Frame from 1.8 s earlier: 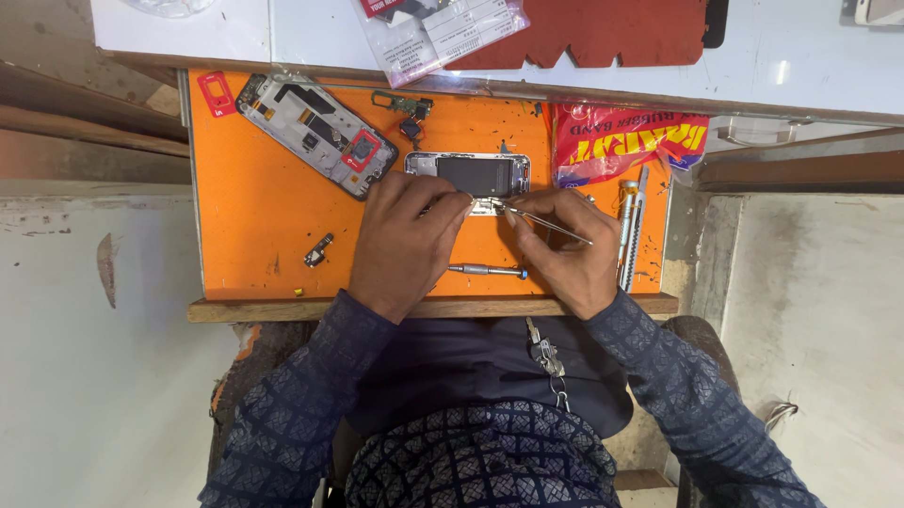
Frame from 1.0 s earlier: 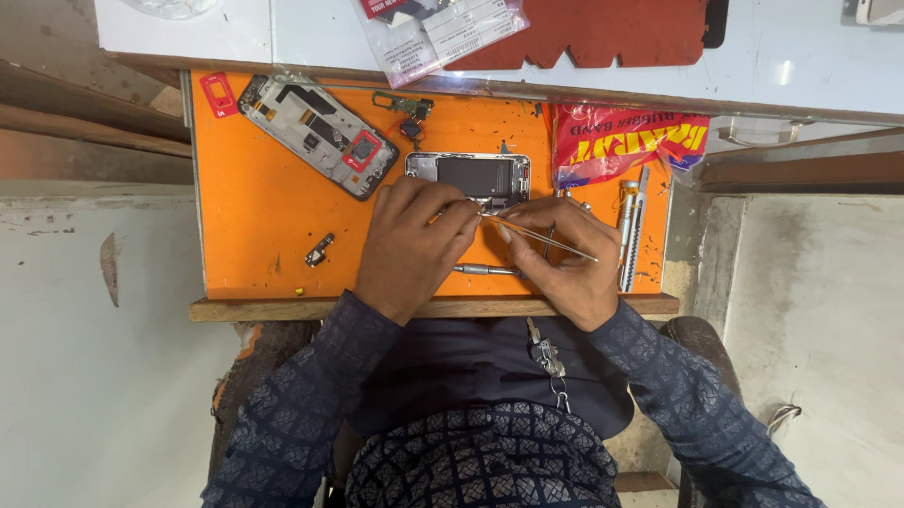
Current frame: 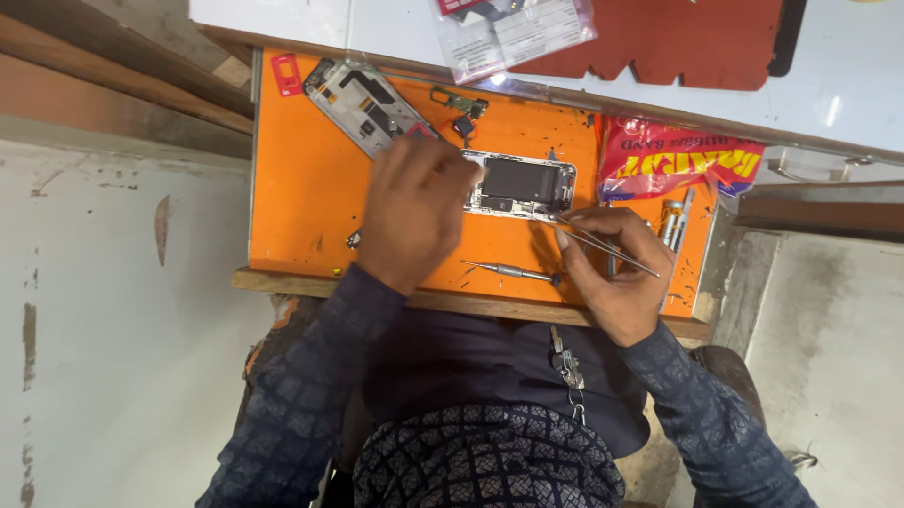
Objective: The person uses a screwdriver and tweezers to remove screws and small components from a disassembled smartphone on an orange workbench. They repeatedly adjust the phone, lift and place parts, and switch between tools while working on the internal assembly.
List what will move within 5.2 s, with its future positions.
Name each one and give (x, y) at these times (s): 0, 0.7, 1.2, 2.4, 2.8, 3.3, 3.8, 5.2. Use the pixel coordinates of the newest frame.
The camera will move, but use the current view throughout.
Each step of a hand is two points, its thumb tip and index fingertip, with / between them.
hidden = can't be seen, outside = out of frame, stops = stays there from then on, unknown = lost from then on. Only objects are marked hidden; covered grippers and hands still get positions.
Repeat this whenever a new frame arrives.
open white phone chassis with black battery: (514, 186) (514, 186) (514, 186) (528, 182) (532, 186) (534, 189) (525, 188) (523, 190)
long steel tweezers: (606, 247) (589, 256) (591, 256) (681, 239) (668, 235) (665, 256) (650, 214) (650, 214)
silver screwdriver with red cap: (612, 261) (612, 261) (612, 261) (612, 261) (612, 261) (612, 261) (608, 215) (581, 200)
left hand: (467, 184)/(475, 175) (341, 81)/(338, 78) (355, 75)/(345, 74) (520, 226)/(522, 154) (514, 224)/(521, 150) (518, 227)/(519, 148) (508, 230)/(519, 143) (509, 230)/(516, 139)
right hand: (565, 238)/(579, 223) (556, 245)/(571, 233) (556, 248)/(568, 234) (641, 239)/(645, 219) (640, 240)/(640, 229) (647, 251)/(665, 258) (600, 273)/(573, 242) (587, 223)/(589, 194)

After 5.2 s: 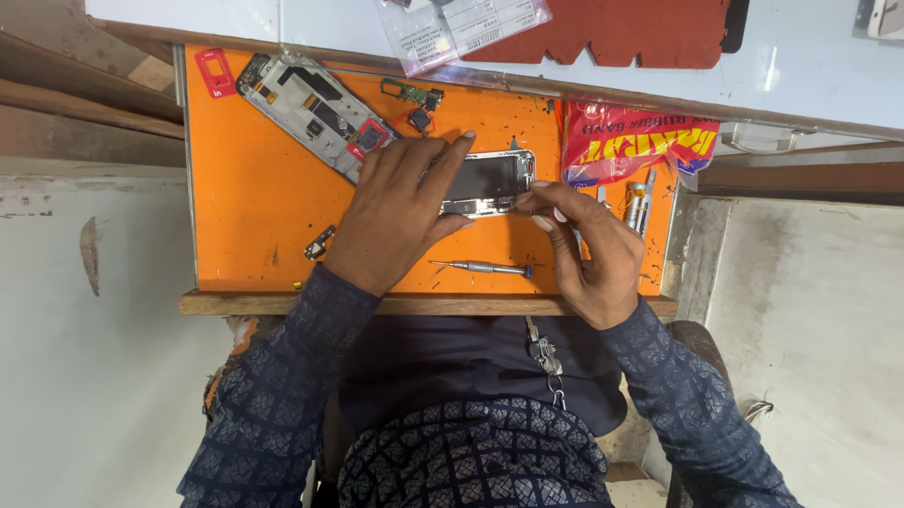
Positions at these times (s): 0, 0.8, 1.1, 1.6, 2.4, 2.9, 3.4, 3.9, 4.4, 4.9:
silver screwdriver with red cap: (534, 195) (515, 206) (505, 203) (497, 209) (516, 195) (499, 211) (511, 200) (517, 198) (529, 206) (542, 203)
left hand: (466, 226)/(463, 133) (466, 226)/(466, 131) (469, 228)/(470, 129) (464, 229)/(464, 141) (465, 230)/(464, 142) (464, 233)/(463, 144) (463, 231)/(463, 142) (465, 233)/(464, 143) (478, 235)/(479, 181) (484, 222)/(479, 210)
right hand: (543, 214)/(541, 186) (529, 222)/(523, 197) (547, 226)/(512, 188) (535, 225)/(500, 198) (550, 224)/(518, 182) (546, 235)/(508, 198) (534, 228)/(520, 187) (529, 222)/(524, 175) (539, 213)/(543, 163) (540, 210)/(565, 156)

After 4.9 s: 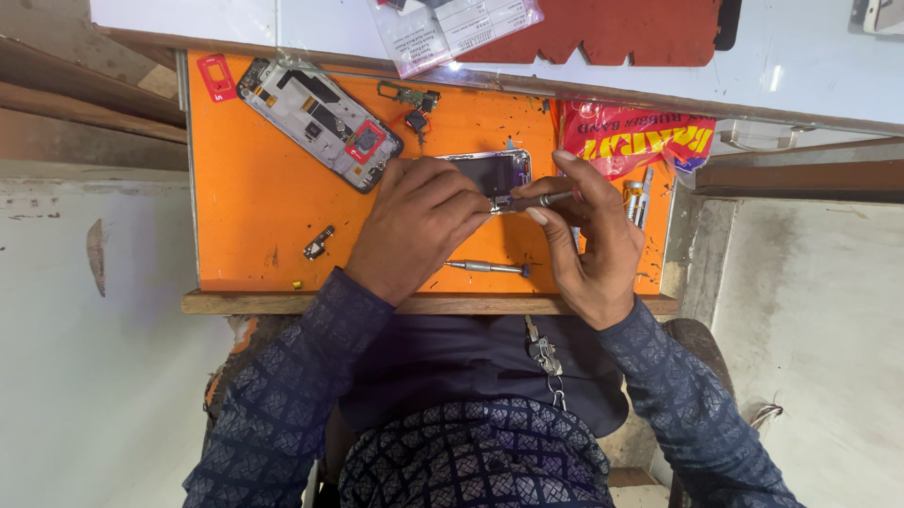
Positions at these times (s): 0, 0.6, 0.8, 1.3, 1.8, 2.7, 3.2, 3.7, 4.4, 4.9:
silver screwdriver with red cap: (541, 200) (551, 195) (549, 195) (550, 198) (557, 194) (572, 213) stops
left hand: (483, 221)/(478, 208) (327, 127)/(317, 120) (266, 120)/(261, 116) (270, 118)/(267, 114) (261, 113)/(262, 111) (477, 227)/(474, 150) (478, 229)/(479, 150) stops
right hand: (539, 208)/(563, 153) (545, 204)/(580, 152) (541, 206)/(575, 152) (538, 208)/(569, 155) (551, 203)/(587, 152) (588, 219)/(570, 199) (576, 213)/(566, 197) (574, 214)/(563, 199) (588, 222)/(569, 205) (571, 212)/(563, 201)

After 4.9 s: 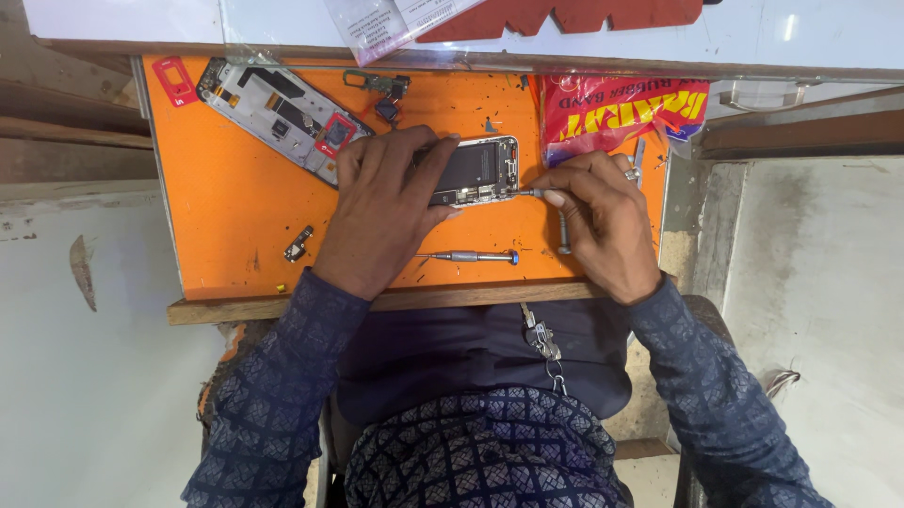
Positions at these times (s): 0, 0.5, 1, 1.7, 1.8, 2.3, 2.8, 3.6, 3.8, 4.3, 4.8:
open white phone chassis with black battery: (458, 174) (458, 174) (456, 179) (466, 172) (468, 174) (489, 201) (569, 363) (536, 367) stops
silver screwdriver with red cap: (551, 195) (565, 182) (548, 205) (540, 205) stops
bunch of keys on a clip: (541, 341) (541, 341) (541, 341) (541, 341) (541, 341) (543, 338) (571, 376) (552, 389) stops
left hand: (456, 220)/(448, 142) (455, 215)/(442, 137) (451, 220)/(437, 144) (463, 215)/(444, 133) (468, 217)/(443, 135) (490, 244)/(470, 161) (577, 401)/(573, 344) (547, 406)/(534, 347) (547, 407)/(532, 346) (547, 407)/(534, 348) (542, 405)/(538, 333)
right hand: (550, 194)/(541, 183) (569, 182)/(564, 167) (542, 213)/(546, 181) (606, 330)/(595, 320) (607, 350)/(586, 330) (549, 337)/(553, 333) (599, 395)/(597, 384) (579, 405)/(571, 405) stops

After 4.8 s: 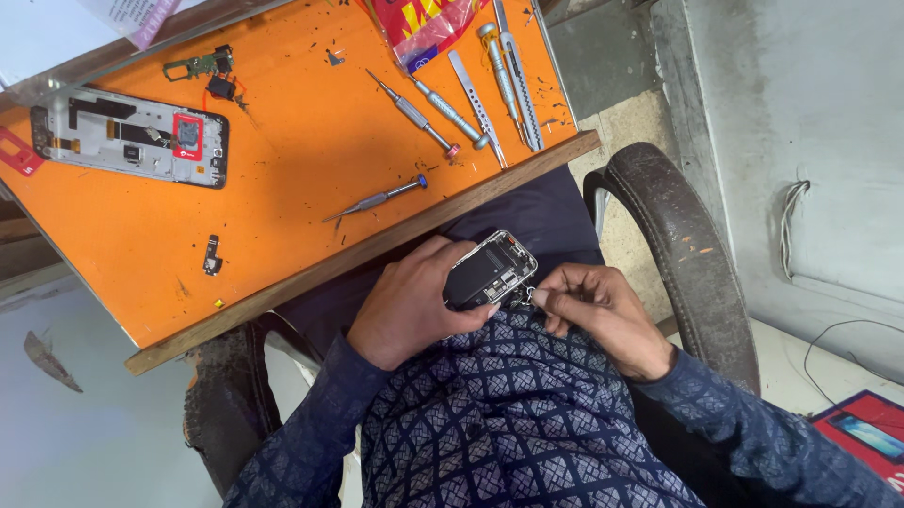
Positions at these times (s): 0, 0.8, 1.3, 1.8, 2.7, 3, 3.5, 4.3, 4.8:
open white phone chassis with black battery: (482, 277) (458, 266) (296, 94) (289, 96) (287, 97) (286, 98) (282, 102) (307, 131) (302, 101)
bunch of keys on a clip: (521, 298) (516, 297) (511, 272) stops
left hand: (495, 314)/(475, 246) (469, 310)/(439, 222) (321, 137)/(261, 75) (313, 133)/(261, 83) (312, 136)/(250, 77) (309, 138)/(251, 75) (311, 146)/(238, 79) (324, 154)/(276, 102) (327, 152)/(259, 65)
right hand: (544, 300)/(539, 305) (538, 297)/(554, 300) (358, 124)/(364, 89) (351, 113)/(361, 75) (351, 120)/(366, 67) (350, 118)/(359, 68) (317, 76)/(321, 60) (146, 58)/(118, 39) (379, 85)/(369, 67)

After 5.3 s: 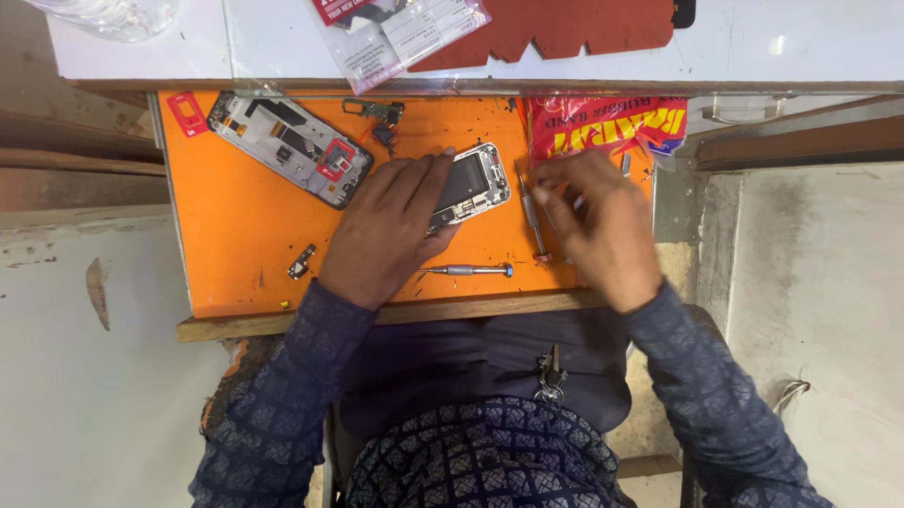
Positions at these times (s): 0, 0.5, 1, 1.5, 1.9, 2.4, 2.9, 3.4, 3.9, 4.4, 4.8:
long steel tweezers: (570, 211) (570, 211) (577, 221) (587, 160) (580, 187) (562, 196) stops
left hand: (453, 230)/(445, 150) (453, 233)/(454, 150) (456, 233)/(447, 150) (465, 235)/(444, 149) (468, 224)/(443, 151) (468, 220)/(441, 147) (471, 224)/(445, 150) stops
right hand: (543, 194)/(539, 174) (619, 217)/(630, 218) (580, 246)/(595, 204) (580, 157)/(590, 142) (546, 192)/(558, 175) (534, 197)/(548, 181) stops

